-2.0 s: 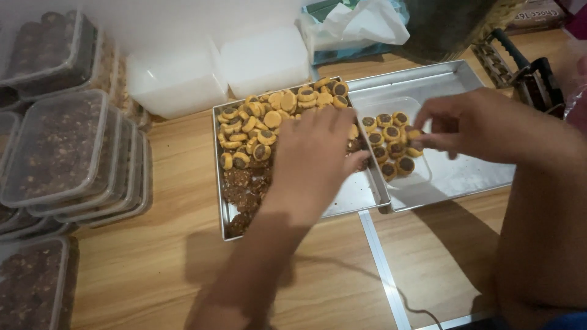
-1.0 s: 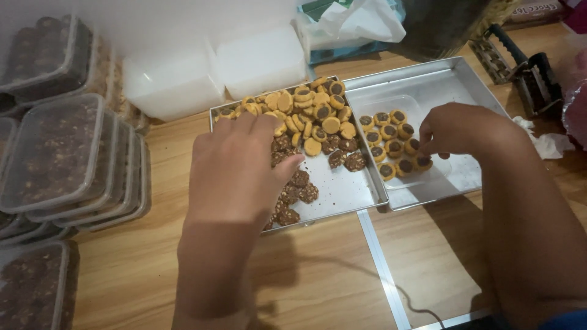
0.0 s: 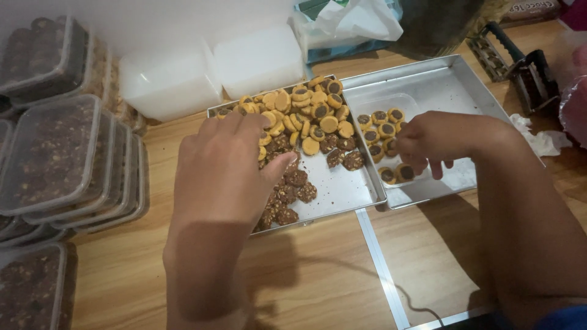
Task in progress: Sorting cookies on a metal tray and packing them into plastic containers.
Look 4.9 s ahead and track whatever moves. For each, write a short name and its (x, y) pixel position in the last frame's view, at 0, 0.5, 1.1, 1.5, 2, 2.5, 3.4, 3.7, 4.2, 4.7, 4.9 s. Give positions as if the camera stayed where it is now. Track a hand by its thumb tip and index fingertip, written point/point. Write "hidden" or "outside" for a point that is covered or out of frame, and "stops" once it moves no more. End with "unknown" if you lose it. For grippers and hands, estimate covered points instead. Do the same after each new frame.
clear plastic container of cookies: (393, 139) (393, 139) (393, 139) (393, 139) (389, 129) (389, 126) (386, 124) (386, 125) (389, 120) (392, 123) (391, 128)
left hand: (289, 158)/(266, 126) (292, 161)/(268, 125) (298, 166)/(274, 127) (299, 165)/(273, 131) (299, 168)/(274, 128) (299, 171)/(275, 130) (302, 173)/(279, 143) (301, 172)/(280, 143) (302, 173)/(280, 141) (345, 182)/(321, 158) (393, 203)/(381, 156)
right hand: (404, 145)/(414, 166) (401, 142)/(404, 162) (390, 150)/(381, 167) (398, 151)/(405, 175) (403, 154)/(399, 137) (397, 165)/(383, 100) (403, 155)/(404, 148) (400, 159)/(399, 145) (398, 150)/(398, 141) (418, 122)/(418, 86) (417, 139)/(416, 94)

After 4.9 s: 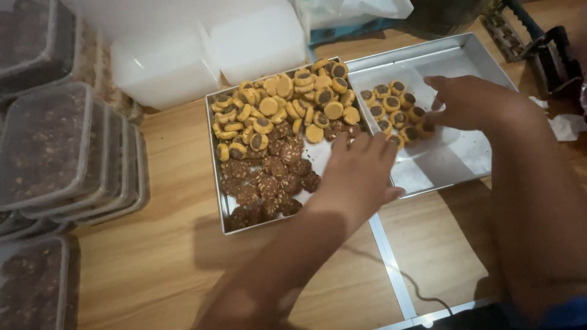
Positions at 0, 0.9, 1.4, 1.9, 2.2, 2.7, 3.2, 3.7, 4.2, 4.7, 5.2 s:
yellow chocolate-centred cookie: hidden hidden (327, 115) (392, 145) (399, 148) (399, 151) (401, 152) (402, 154) (408, 155) stops
yellow chocolate-centred cookie: hidden hidden hidden hidden hidden hidden hidden hidden hidden (380, 119) (404, 125)
left hand: (400, 191)/(388, 143) (276, 124)/(257, 109) (333, 125)/(320, 81) (310, 139)/(287, 109) (256, 134)/(236, 129) (255, 139)/(238, 128) (256, 139)/(239, 125) (250, 141)/(242, 127) (243, 136)/(240, 131) (282, 119)/(276, 125) (373, 144)/(362, 108)
right hand: (426, 124)/(425, 75) (404, 113)/(416, 67) (377, 136)/(356, 105) (400, 139)/(413, 146) (417, 146)/(416, 152) (407, 152)/(412, 153) (393, 143)/(416, 159) (391, 131)/(421, 150) (394, 127)/(418, 143) (383, 122)/(381, 120) (410, 140)/(411, 128)

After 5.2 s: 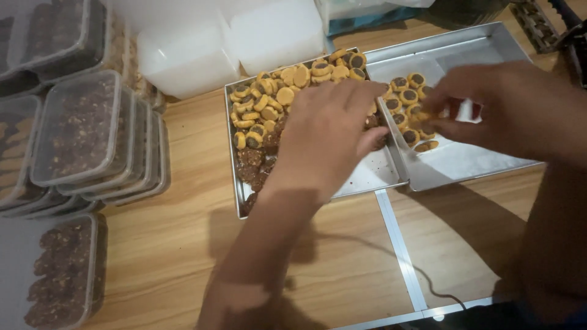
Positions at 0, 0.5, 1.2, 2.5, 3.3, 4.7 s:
yellow chocolate-centred cookie: (422, 116) (440, 133) (437, 143) hidden hidden hidden
yellow chocolate-centred cookie: hidden hidden hidden (374, 93) (458, 110) (457, 139)
left hand: (389, 133)/(378, 97) (343, 149)/(326, 124) (329, 143)/(311, 132) (375, 110)/(364, 102) (455, 191)/(444, 140) (452, 186)/(447, 145)
right hand: (427, 131)/(428, 118) (445, 136)/(451, 137) (414, 118)/(452, 140) (402, 136)/(382, 92) (455, 114)/(457, 108) (483, 138)/(461, 142)

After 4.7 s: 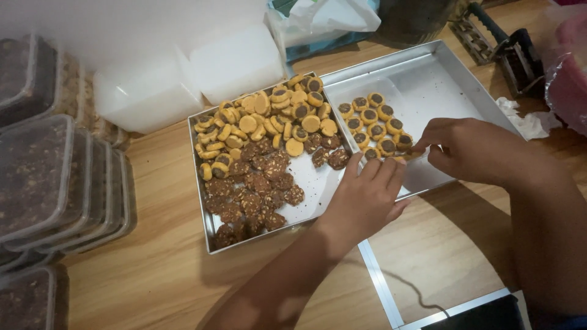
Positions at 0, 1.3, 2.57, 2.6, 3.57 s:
crumpled white tissue: (529, 121) (455, 165) (438, 209) (435, 206) (520, 77)
left hand: (412, 199)/(402, 161) (439, 200)/(440, 188) (430, 196)/(436, 197) (432, 197)/(436, 195) (442, 217)/(446, 217)
right hand: (435, 151)/(418, 155) (476, 158)/(458, 157) (440, 213)/(445, 214) (440, 213)/(450, 209) (544, 84)/(538, 81)

